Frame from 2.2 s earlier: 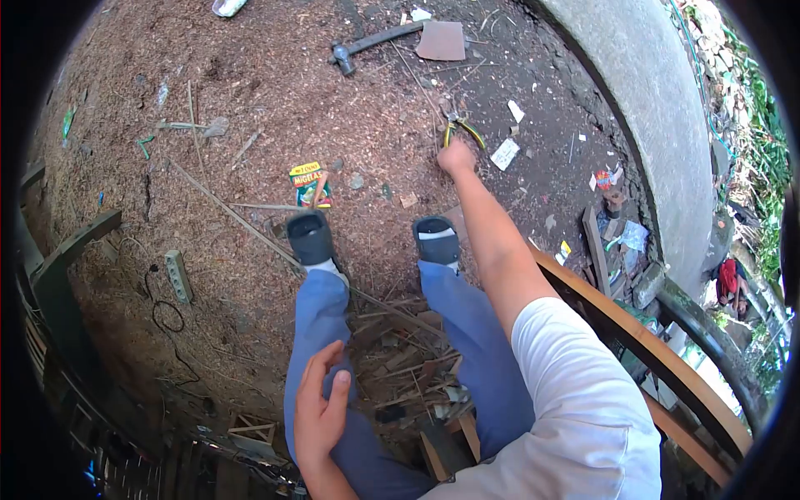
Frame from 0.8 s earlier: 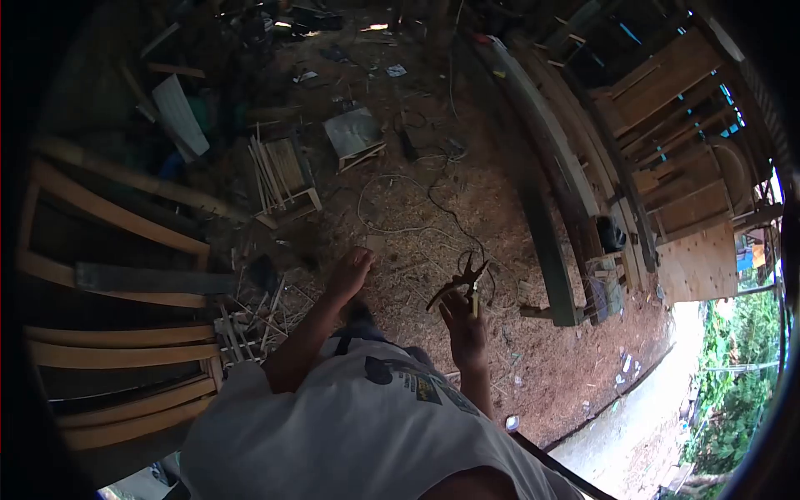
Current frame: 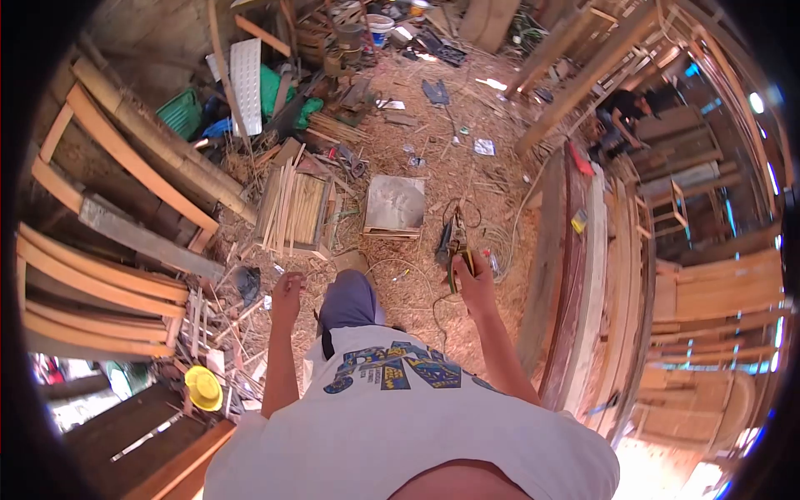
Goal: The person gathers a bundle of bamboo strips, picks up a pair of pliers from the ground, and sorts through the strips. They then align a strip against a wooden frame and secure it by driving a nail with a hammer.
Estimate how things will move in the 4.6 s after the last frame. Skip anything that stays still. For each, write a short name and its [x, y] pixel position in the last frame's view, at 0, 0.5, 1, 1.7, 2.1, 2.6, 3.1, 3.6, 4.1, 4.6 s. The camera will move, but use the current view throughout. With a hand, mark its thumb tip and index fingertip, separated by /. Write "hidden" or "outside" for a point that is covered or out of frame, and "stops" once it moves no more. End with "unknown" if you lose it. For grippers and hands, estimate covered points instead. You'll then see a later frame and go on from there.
yellow-handled pliers: [459, 247] [424, 138] [353, 100] [315, 203] stops
pale bamboo strip: hidden hidden hidden [274, 204] [274, 204] [275, 203] [302, 165] [307, 170] [309, 169] [289, 177]
left hand: [295, 277]/[300, 276] [309, 172]/[312, 172] [272, 188]/[275, 189] [283, 229]/[278, 233] [287, 244]/[273, 236] [300, 256]/[289, 242] [284, 186]/[281, 182] [296, 171]/[292, 170] [295, 171]/[289, 170] [280, 193]/[275, 192]
right hand: [456, 256]/[451, 256] [423, 140]/[421, 145] [356, 100]/[359, 105] [320, 193]/[316, 192] [289, 185]/[284, 187] [283, 184]/[280, 185] [314, 159]/[316, 166] [321, 166]/[320, 170] [322, 161]/[321, 165] [321, 125]/[319, 131]

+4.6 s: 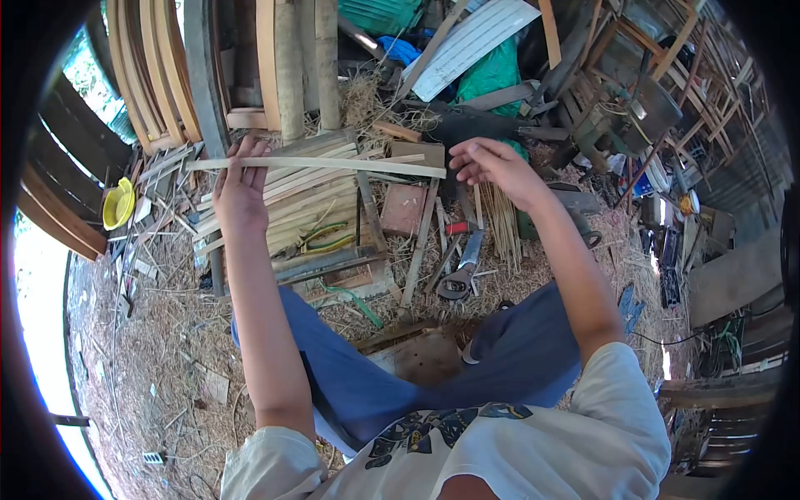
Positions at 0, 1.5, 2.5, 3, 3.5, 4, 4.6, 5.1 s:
pale bamboo strip: [319, 162] [201, 182] [176, 206] [188, 204] [237, 183] [275, 175] [272, 174] [279, 166]
pale bamboo strip: [271, 177] [271, 177] [260, 178] [278, 112] [380, 75] [427, 76] [450, 90] [385, 57]
left hand: [232, 156]/[239, 146] [152, 221]/[160, 222] [140, 249]/[137, 250] [144, 246]/[142, 245] [189, 207]/[196, 200] [223, 182]/[228, 183] stops
right hand: [469, 144]/[454, 153] [376, 173]/[376, 171] [293, 167]/[296, 164] [313, 118]/[313, 120] [406, 97]/[385, 101] [442, 108]/[419, 111] [447, 106]/[424, 108] [422, 132]/[418, 114]

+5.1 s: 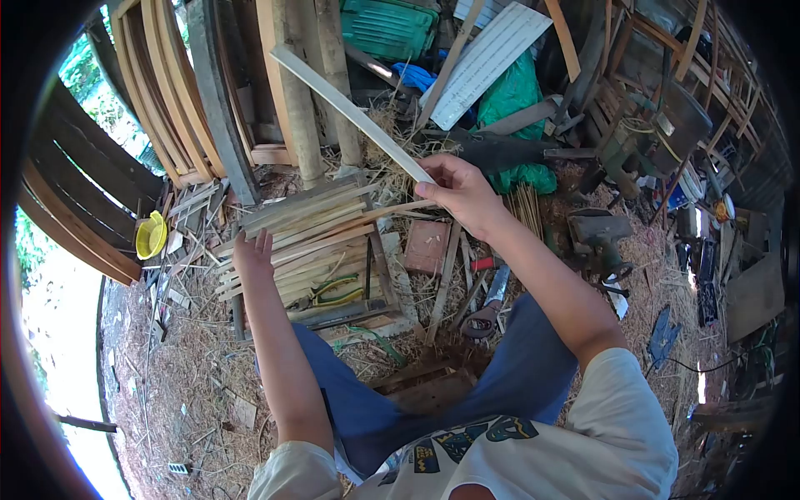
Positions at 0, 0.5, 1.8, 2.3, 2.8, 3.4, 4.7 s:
pale bamboo strip: [359, 117] [340, 131] [358, 200] [345, 224] [313, 225] [309, 208] [244, 289]
left hand: [239, 231]/[243, 232] [236, 229]/[241, 230] [290, 199]/[306, 208] [324, 200]/[337, 199] [290, 199]/[295, 205] [290, 200]/[295, 198] [224, 290]/[227, 279]
right hand: [417, 188]/[414, 166] [413, 195]/[413, 180] [386, 226]/[386, 221] [380, 235]/[367, 244] [379, 273]/[371, 258] [379, 254]/[373, 257] [352, 273]/[349, 265]

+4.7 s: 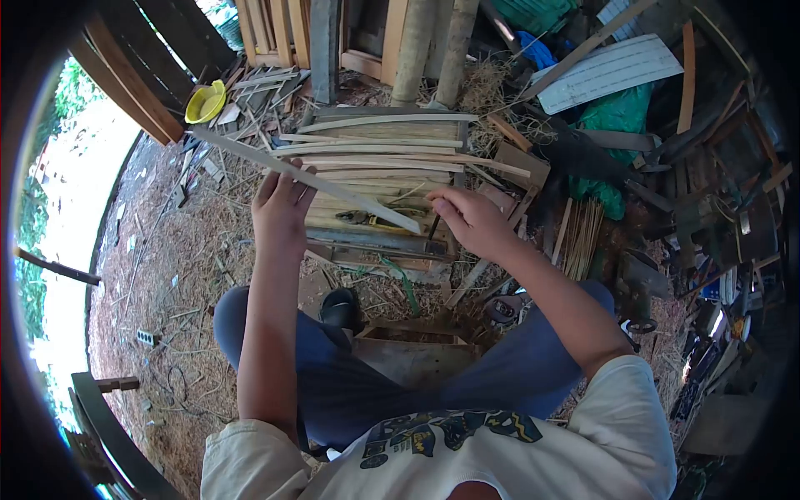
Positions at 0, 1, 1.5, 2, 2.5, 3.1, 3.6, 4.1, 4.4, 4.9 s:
pale bamboo strip: [388, 119] [388, 119] [385, 118] [370, 127] [311, 183] [314, 162] [338, 150] [340, 171] [357, 167] [370, 148]
pale bamboo strip: [306, 179] [277, 228] [306, 213] [318, 205] [288, 191] [268, 167] [280, 157] [294, 156] [313, 152] [326, 141]
left hand: [284, 171]/[290, 162] [256, 227]/[261, 220] [289, 212]/[293, 210] [306, 205]/[305, 204] [301, 197]/[301, 192] [289, 180]/[299, 170] [293, 174]/[301, 158] [346, 176]/[352, 150] [372, 176]/[378, 149] [381, 165]/[388, 139]
right hand: [436, 207]/[432, 198] [364, 178]/[366, 165] [388, 120]/[384, 113] [378, 140]/[374, 127] [354, 209]/[354, 195] [361, 201]/[359, 187] [382, 198]/[382, 185] [437, 202]/[437, 187] [466, 198]/[467, 180] [473, 192]/[476, 175]

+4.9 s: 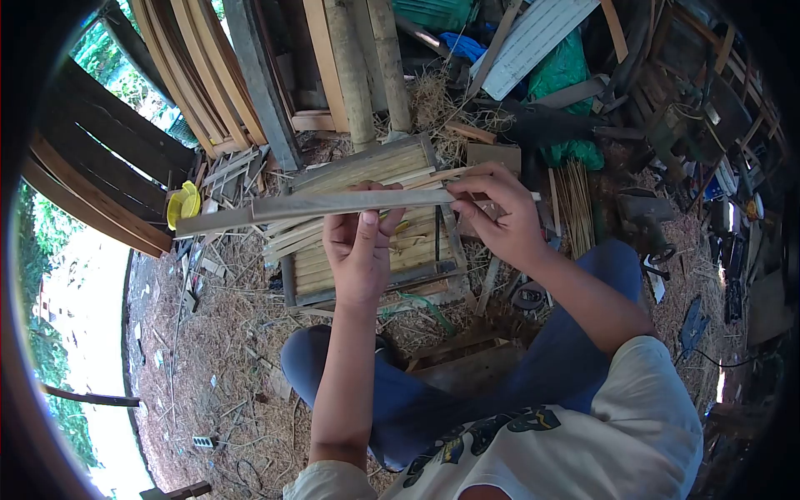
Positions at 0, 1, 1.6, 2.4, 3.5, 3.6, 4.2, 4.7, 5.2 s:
pale bamboo strip: [352, 201] [349, 197] [352, 194] [357, 238] [422, 209] [424, 199] [397, 157] [356, 180] [356, 180]
pale bamboo strip: [312, 210] [316, 196] [313, 205] [316, 255] [347, 215] [341, 190] [251, 260] [226, 278] [226, 279]
left hand: [369, 213]/[366, 189] [371, 205]/[373, 187] [378, 207]/[377, 187] [394, 236]/[384, 209] [360, 229]/[352, 198] [351, 208]/[345, 182] [232, 255]/[232, 240] [208, 275]/[207, 260] [207, 276]/[206, 259]
right hand: [457, 205]/[453, 190] [448, 211]/[442, 196] [443, 208]/[444, 191] [447, 211]/[452, 194] [444, 224]/[447, 206] [445, 210]/[450, 195] [384, 160]/[384, 155] [349, 206]/[348, 195] [350, 195]/[348, 190]

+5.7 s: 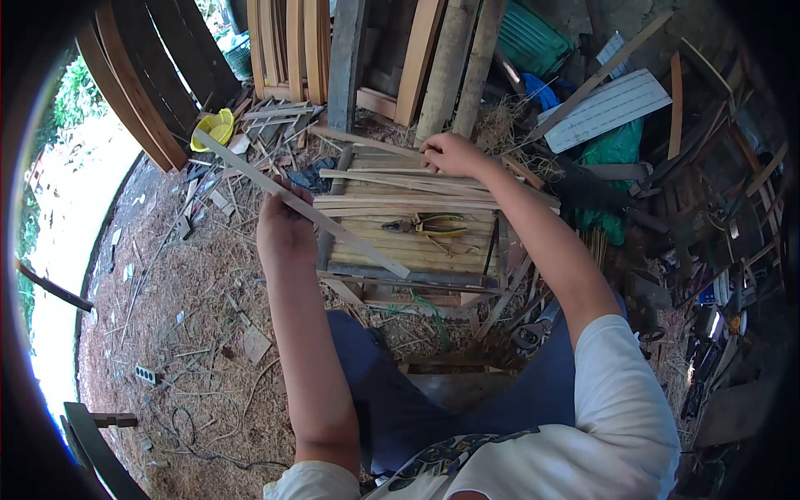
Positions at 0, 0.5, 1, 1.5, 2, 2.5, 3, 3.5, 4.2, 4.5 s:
pale bamboo strip: [300, 206] [337, 194] [381, 191] [367, 214] [372, 246] [373, 249] [387, 252] stops
reddish-tan bamboo strip: [406, 152] [450, 151] [455, 158] [444, 172] [482, 174] [485, 197] [315, 206] [293, 211] [298, 210] [300, 210]
left hand: [273, 192]/[279, 177] [318, 181]/[321, 170] [364, 174]/[364, 167] [350, 188]/[347, 187] [355, 227]/[325, 220] [363, 233]/[335, 227] [296, 191]/[305, 197] [261, 198]/[270, 205] [273, 198]/[280, 202] [278, 197]/[283, 200]
right hand: [425, 154]/[421, 156] [469, 157]/[458, 157] [476, 170]/[467, 166] [466, 199]/[466, 187] [504, 201]/[506, 192] [499, 210]/[502, 200] [410, 206]/[410, 197] [422, 200]/[419, 194] [425, 199]/[420, 191] [426, 207]/[424, 203]

